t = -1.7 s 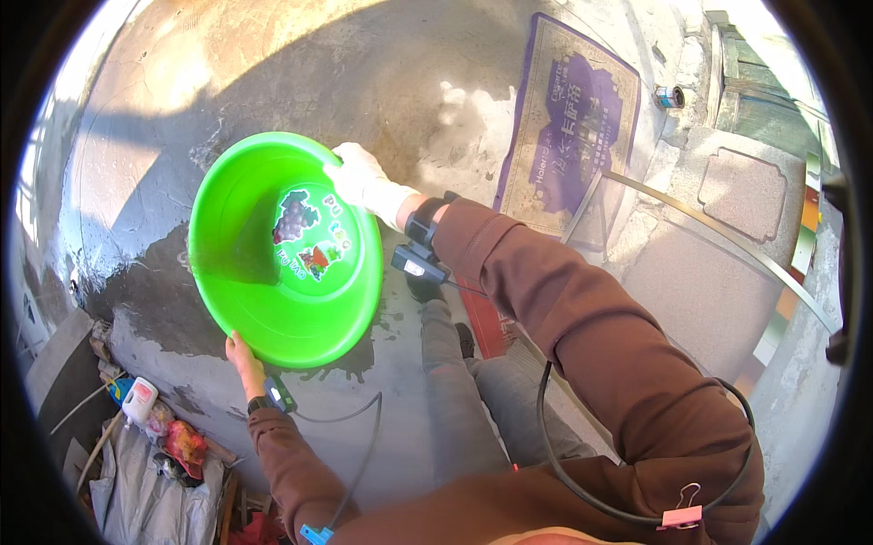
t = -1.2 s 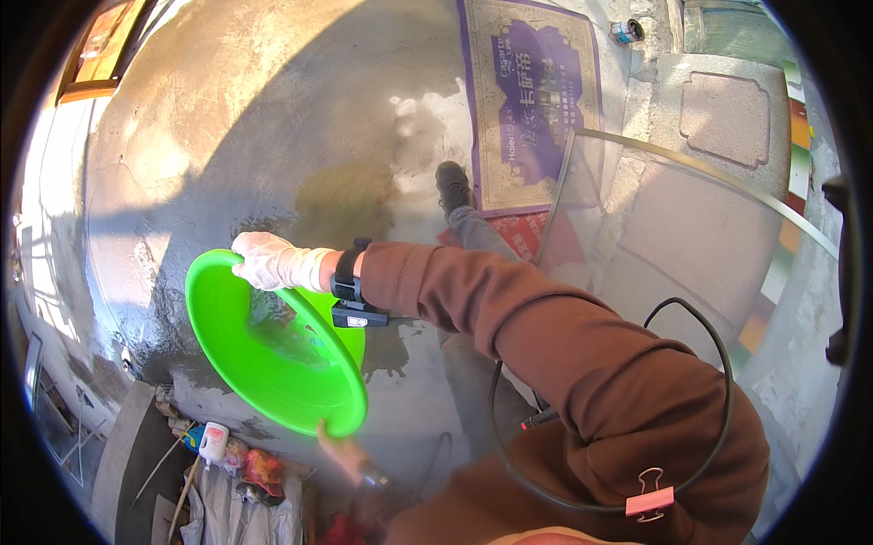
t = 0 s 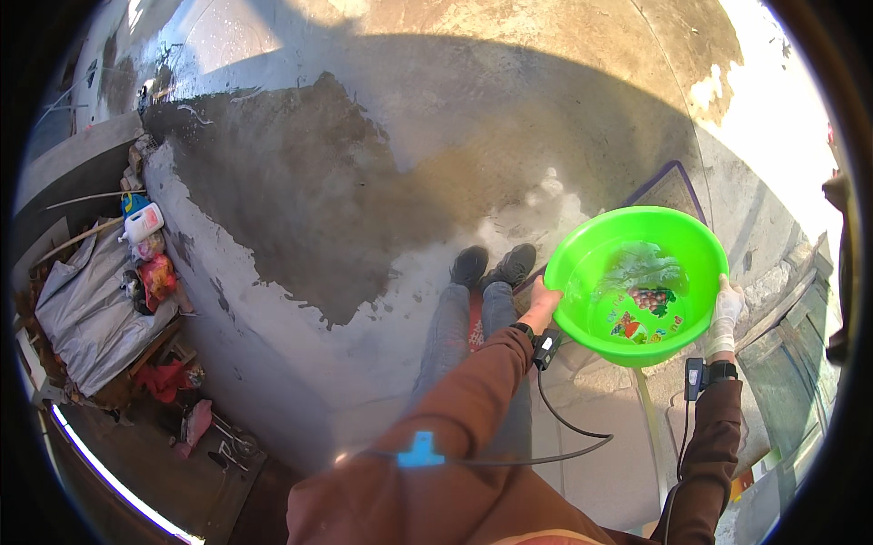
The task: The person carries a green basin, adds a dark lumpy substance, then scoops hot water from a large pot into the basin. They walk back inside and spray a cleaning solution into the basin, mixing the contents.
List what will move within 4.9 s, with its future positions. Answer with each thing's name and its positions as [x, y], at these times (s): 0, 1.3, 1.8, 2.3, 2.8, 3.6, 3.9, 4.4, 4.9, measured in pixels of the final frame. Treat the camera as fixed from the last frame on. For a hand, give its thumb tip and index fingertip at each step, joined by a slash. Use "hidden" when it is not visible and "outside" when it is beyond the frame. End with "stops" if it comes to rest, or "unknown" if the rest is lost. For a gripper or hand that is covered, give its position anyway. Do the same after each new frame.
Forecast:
green plastic basin: [637, 286] [480, 237] [603, 280] [751, 364] [793, 326] hidden hidden hidden hidden
left hand: [557, 291]/[550, 282] [388, 297]/[381, 277] [426, 256]/[419, 236] [661, 124]/[635, 106] [765, 86]/[747, 76] unknown
right hand: [720, 271]/[716, 277] [618, 183]/[624, 174] [692, 358]/[683, 354] [742, 415]/[736, 408] [796, 375]/[785, 365] unknown

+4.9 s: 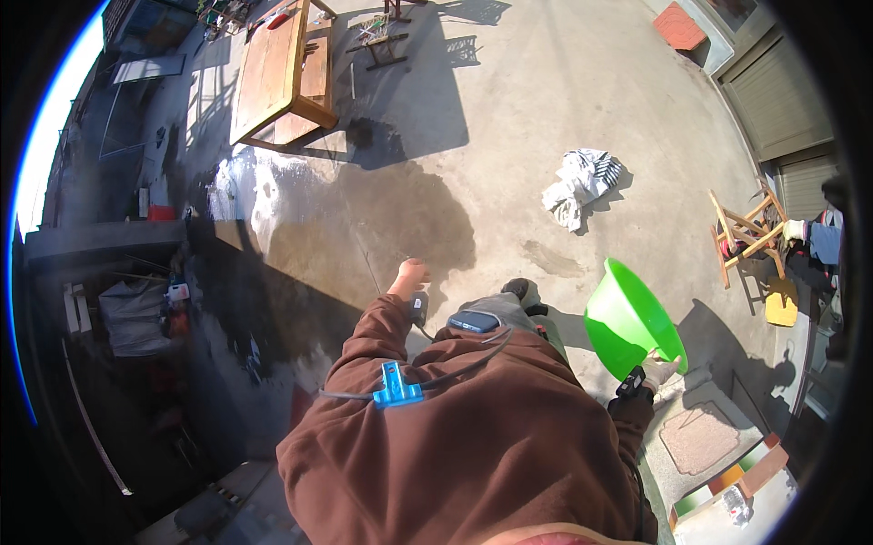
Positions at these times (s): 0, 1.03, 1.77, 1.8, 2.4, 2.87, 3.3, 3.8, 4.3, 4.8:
green plastic basin: [632, 322] [613, 336] [627, 351] [627, 354] [630, 407] [651, 391] [698, 333] [695, 210] [672, 136] [633, 63]
left hand: [427, 266]/[427, 263] [419, 272]/[417, 268] [449, 260]/[448, 256] [452, 259]/[451, 254] [514, 295]/[510, 285] [524, 285]/[519, 281] [616, 243]/[606, 240] [656, 215]/[651, 233] [648, 177]/[645, 180] [622, 104]/[621, 110]
right hand: [679, 354]/[669, 356] [640, 359]/[635, 361] [646, 383]/[641, 383] [645, 387]/[640, 387] [647, 429]/[639, 425] [667, 414]/[657, 413] [717, 352]/[707, 354] [721, 244]/[714, 244] [711, 149]/[703, 152] [665, 52]/[663, 63]

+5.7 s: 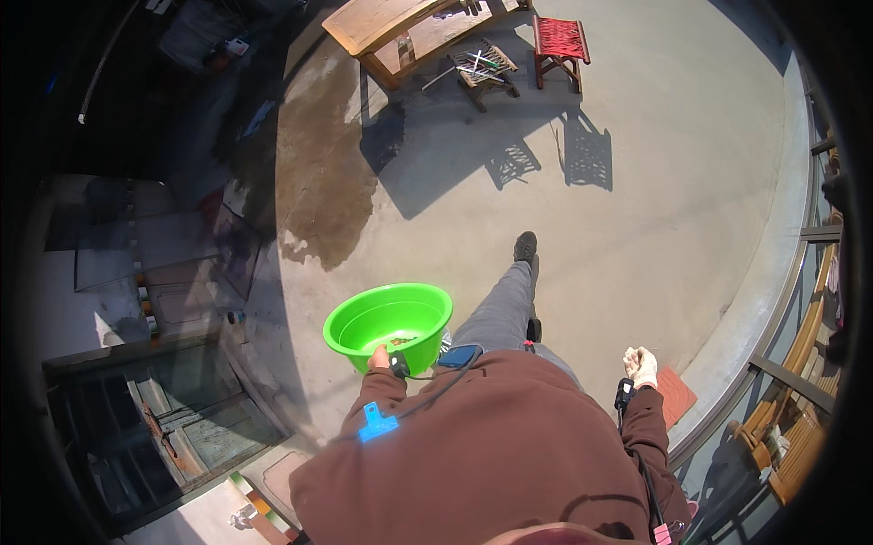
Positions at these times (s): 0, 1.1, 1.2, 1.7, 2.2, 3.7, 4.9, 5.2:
green plastic basin: [389, 327] [481, 184] [492, 183] [535, 124] [566, 69] outside outside outside
left hand: [383, 341]/[385, 348] [463, 203]/[470, 210] [473, 204]/[483, 208] [533, 134]/[536, 139] [547, 63]/[549, 73] outside outside outside
right hand: [642, 347]/[637, 350] [692, 128]/[688, 129] [693, 114]/[689, 116] [687, 61]/[683, 63] [676, 24]/[674, 25] outside outside outside

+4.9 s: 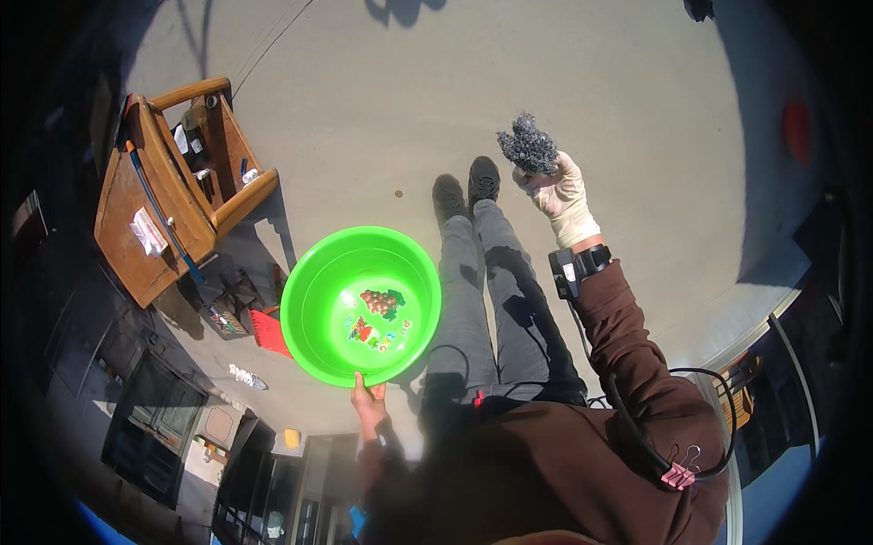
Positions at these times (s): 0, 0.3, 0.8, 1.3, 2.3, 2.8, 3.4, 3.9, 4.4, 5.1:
green plastic basin: [362, 307] [363, 305] [374, 318] [356, 321] [495, 235] [552, 184] [562, 176] [501, 239] [438, 329] [314, 407]
dark steel wool scrubber: [528, 146] [420, 279] [385, 345] [401, 346] [591, 195] [615, 194] [629, 234] [547, 325] [504, 378] [333, 414]
left hand: [357, 371]/[363, 367] [374, 372]/[375, 367] [389, 376]/[390, 370] [379, 384]/[378, 372] [482, 340]/[465, 330] [527, 290]/[504, 277] [508, 291]/[485, 258] [432, 345]/[413, 322] [427, 400]/[411, 386] [360, 437]/[354, 432]
right hand: [549, 154]/[535, 146] [446, 256]/[419, 244] [387, 326]/[392, 304] [395, 331]/[403, 317] [589, 196]/[578, 173] [616, 203]/[605, 182] [618, 239]/[610, 206] [536, 326]/[539, 288] [504, 367]/[505, 347] [339, 408]/[328, 393]

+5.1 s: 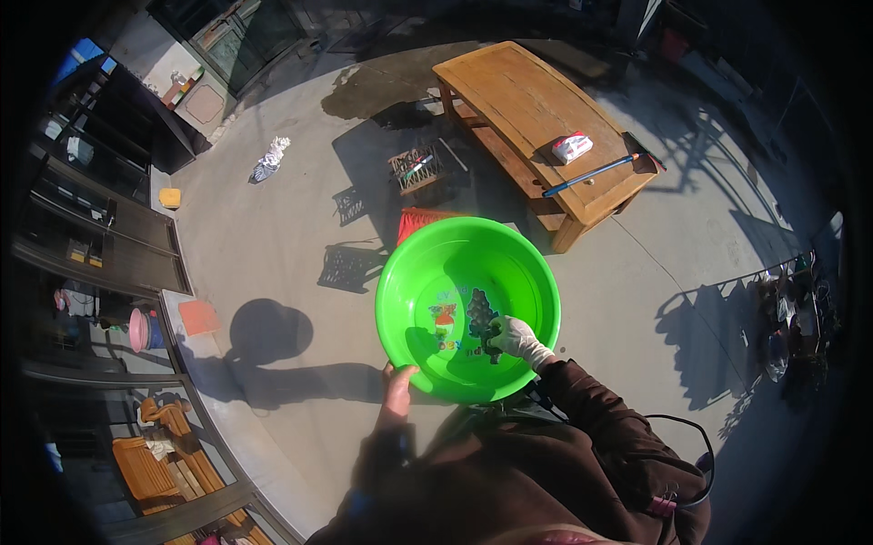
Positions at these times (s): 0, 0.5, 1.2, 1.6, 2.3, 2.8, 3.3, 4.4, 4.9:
green plastic basin: [468, 311] [360, 301] [284, 291] [254, 282] [254, 314] [268, 353] [264, 344] [257, 332] [228, 314]
dark steel wool scrubber: [491, 341] [399, 292] [309, 280] [283, 267] [252, 288] [261, 330] [254, 317] [254, 309] [231, 294]
left hand: [416, 367]/[412, 356] [352, 372]/[348, 368] [283, 348]/[286, 349] [265, 331]/[265, 332] [280, 323]/[287, 333] [303, 352]/[310, 361] [298, 328]/[306, 329] [277, 313]/[286, 317] [240, 312]/[245, 312]
right hand: [491, 345]/[493, 330] [397, 298]/[396, 285] [307, 283]/[306, 277] [279, 268]/[280, 263] [247, 276]/[242, 277] [248, 303]/[254, 305] [239, 300]/[243, 305] [244, 217]/[247, 218] [226, 197]/[230, 198]

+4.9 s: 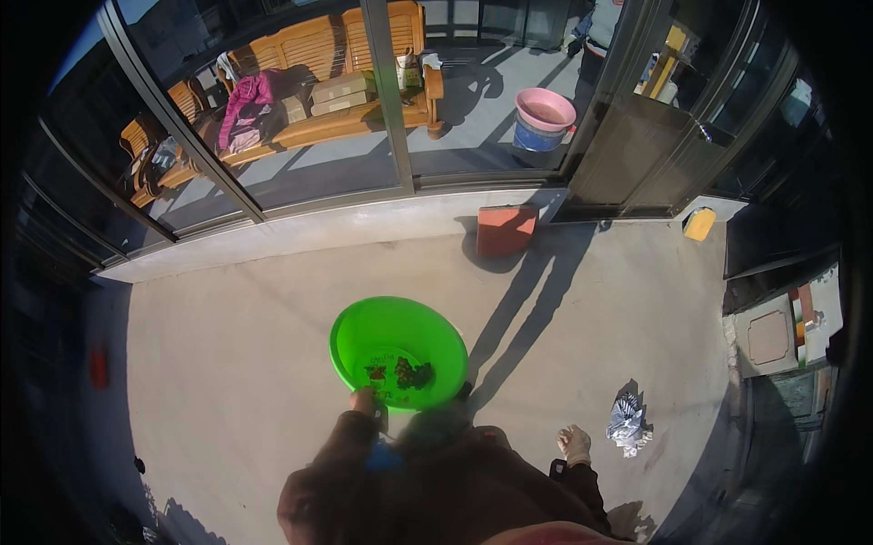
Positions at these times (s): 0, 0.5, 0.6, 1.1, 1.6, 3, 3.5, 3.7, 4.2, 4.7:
green plastic basin: [398, 354] [453, 327] [459, 333] [485, 343] [554, 310] [649, 257] [664, 276] [679, 289] [692, 290] [659, 270]
dark steel wool scrubber: [421, 373] [479, 343] [486, 347] [505, 365] [567, 334] [661, 265] [672, 274] [685, 285] [694, 284] [666, 263]
left hand: [374, 386]/[374, 388] [420, 366]/[415, 368] [428, 374]/[421, 374] [452, 369]/[450, 373] [529, 329]/[525, 331] [651, 282]/[650, 283] [678, 304]/[672, 307] [695, 315]/[688, 317] [711, 316]/[705, 321] [678, 295]/[675, 296]
right hand: [572, 424]/[568, 427] [588, 424]/[584, 428] [601, 439]/[597, 441] [606, 483]/[603, 485] [659, 413]/[654, 416] [735, 247]/[730, 252] [727, 233]/[722, 238] [726, 227]/[719, 225] [726, 182]/[720, 187] [700, 131]/[692, 137]

